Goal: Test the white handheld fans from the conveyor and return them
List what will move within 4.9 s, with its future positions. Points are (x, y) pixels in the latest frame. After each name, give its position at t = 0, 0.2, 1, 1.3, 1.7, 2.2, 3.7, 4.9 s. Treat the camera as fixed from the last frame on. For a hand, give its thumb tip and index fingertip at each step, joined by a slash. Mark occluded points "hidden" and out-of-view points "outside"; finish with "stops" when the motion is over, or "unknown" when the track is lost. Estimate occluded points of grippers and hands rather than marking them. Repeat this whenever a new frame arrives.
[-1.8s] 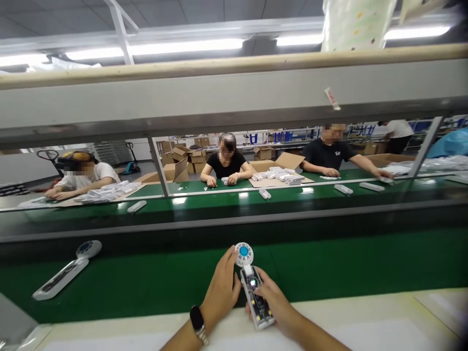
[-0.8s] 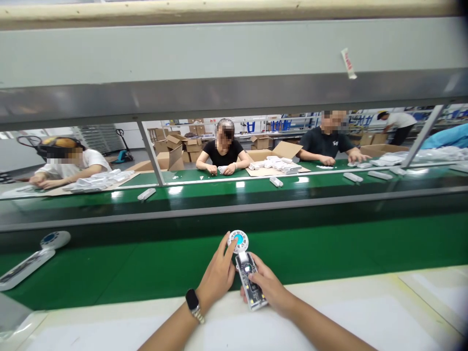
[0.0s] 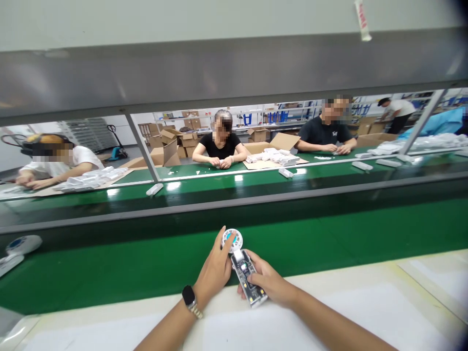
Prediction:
white handheld fan with blue center: (243, 267) (243, 266) (244, 266) (247, 260) (246, 241) (237, 242) (29, 290) (29, 290)
left hand: (227, 256)/(235, 233) (227, 255)/(236, 233) (228, 255)/(235, 233) (229, 256)/(235, 231) (230, 257)/(236, 233) (238, 274)/(255, 259) (238, 276)/(255, 263) (240, 274)/(253, 263)
right hand: (246, 280)/(238, 255) (245, 280)/(238, 255) (245, 278)/(239, 253) (248, 269)/(244, 246) (246, 263)/(249, 234) (242, 261)/(242, 246) (247, 262)/(248, 269) (248, 262)/(244, 258)

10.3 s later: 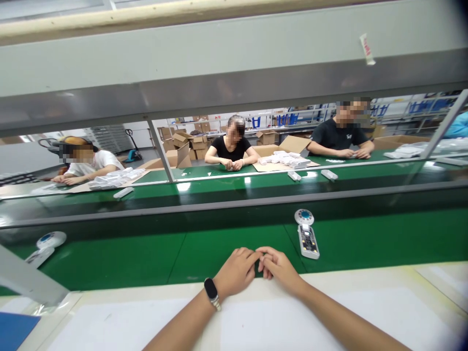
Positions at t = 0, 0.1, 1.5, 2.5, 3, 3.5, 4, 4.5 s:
white handheld fan with blue center: (307, 234) (307, 234) (307, 234) (240, 239) (260, 251) (264, 262) (261, 265) (261, 265)
left hand: (253, 267)/(263, 262) (253, 267)/(264, 261) (253, 267)/(265, 257) (248, 260)/(247, 240) (260, 271)/(255, 245) (253, 256)/(253, 240) stops
right hand: (259, 259)/(256, 254) (260, 259)/(256, 254) (260, 261)/(256, 254) (262, 261)/(257, 253) (262, 253)/(261, 241) (261, 259)/(258, 247) stops

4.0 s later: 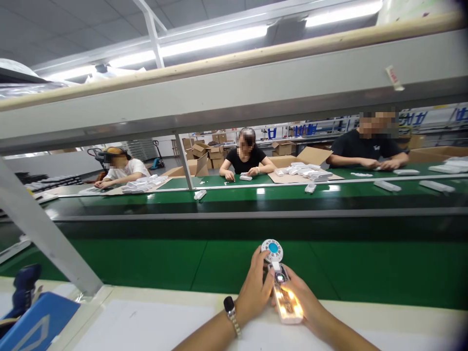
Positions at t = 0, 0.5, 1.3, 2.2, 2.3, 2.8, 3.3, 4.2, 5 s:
right hand: (278, 280)/(274, 264) (278, 280)/(274, 263) (279, 284)/(274, 263) (281, 291)/(273, 264) (281, 294)/(271, 264) (281, 295)/(272, 266) (280, 294)/(272, 264) stops

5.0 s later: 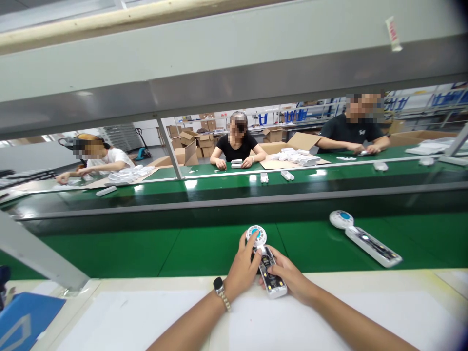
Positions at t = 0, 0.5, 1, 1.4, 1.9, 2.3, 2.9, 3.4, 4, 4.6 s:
white handheld fan with blue center: (266, 261) (267, 261) (267, 261) (267, 262) (266, 261) (266, 261) (266, 262) (266, 261) (274, 252) (272, 242)
white handheld fan with blue center: (363, 239) (363, 239) (363, 239) (363, 239) (363, 239) (363, 239) (363, 239) (363, 239) (249, 242) (238, 238)
left hand: (259, 249)/(259, 232) (259, 249)/(259, 232) (259, 249)/(258, 232) (259, 249)/(258, 232) (259, 249)/(259, 232) (259, 250)/(259, 232) (258, 249)/(258, 232) (251, 243)/(247, 225) (255, 247)/(246, 232) (246, 247)/(232, 229)
right hand: (267, 269)/(260, 247) (267, 270)/(259, 247) (267, 270)/(259, 247) (268, 269)/(260, 248) (267, 269)/(260, 248) (267, 269)/(260, 248) (266, 270)/(260, 245) (269, 275)/(262, 242) (273, 261)/(276, 235) (279, 246)/(278, 231)

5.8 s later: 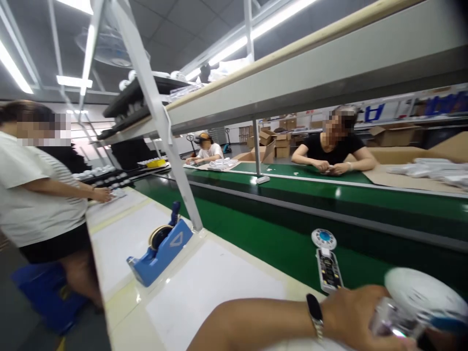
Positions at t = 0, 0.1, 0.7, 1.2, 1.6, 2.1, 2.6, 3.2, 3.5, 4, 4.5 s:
white handheld fan with blue center: (406, 314) (400, 310) (402, 295) (403, 282) (413, 286) (395, 283) (393, 280) (391, 280) (388, 280) (389, 277) (385, 275)
white handheld fan with blue center: hidden hidden hidden hidden outside outside (440, 279) outside outside outside outside
left hand: outside/(403, 306) outside/(413, 318) unknown

